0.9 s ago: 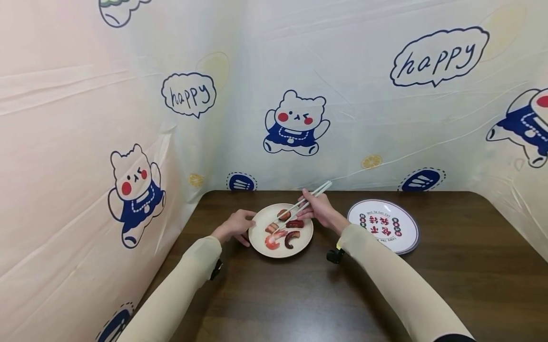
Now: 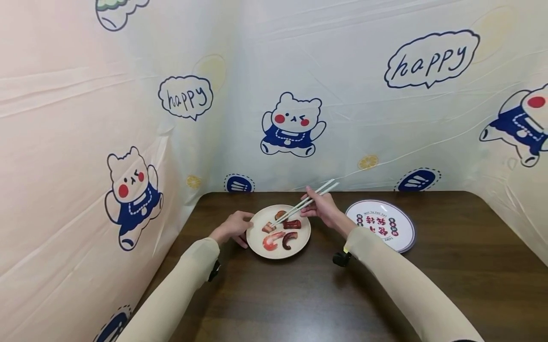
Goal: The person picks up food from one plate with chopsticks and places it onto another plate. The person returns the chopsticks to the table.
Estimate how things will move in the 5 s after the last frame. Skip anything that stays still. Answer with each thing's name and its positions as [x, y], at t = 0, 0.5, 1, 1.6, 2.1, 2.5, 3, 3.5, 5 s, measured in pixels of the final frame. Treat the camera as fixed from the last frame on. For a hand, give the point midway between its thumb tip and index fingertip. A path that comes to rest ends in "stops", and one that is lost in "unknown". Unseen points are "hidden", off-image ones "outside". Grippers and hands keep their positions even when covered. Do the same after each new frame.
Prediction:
pair of pale green chopsticks: [307, 201] [312, 203] [318, 209] [328, 213] [337, 214] [346, 211] [352, 211] [355, 212] [332, 257]
right hand: [297, 194] [303, 196] [310, 200] [320, 202] [329, 203] [338, 202] [343, 202] [342, 205] [324, 257]

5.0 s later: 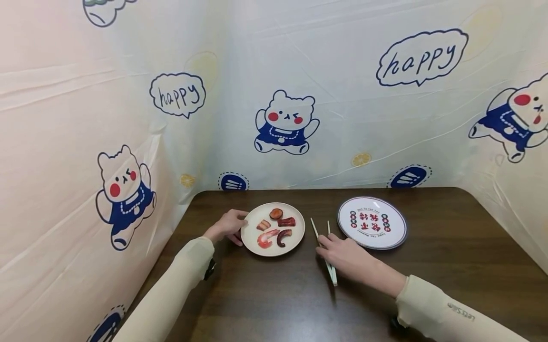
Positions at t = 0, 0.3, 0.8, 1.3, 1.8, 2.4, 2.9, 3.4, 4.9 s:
pair of pale green chopsticks: [326, 254] [326, 255] [322, 257] [322, 259] [322, 260] [321, 263] [322, 263] [325, 262] [324, 258]
right hand: [318, 254] [316, 257] [311, 259] [312, 261] [311, 263] [310, 262] [311, 262] [313, 264] [316, 255]

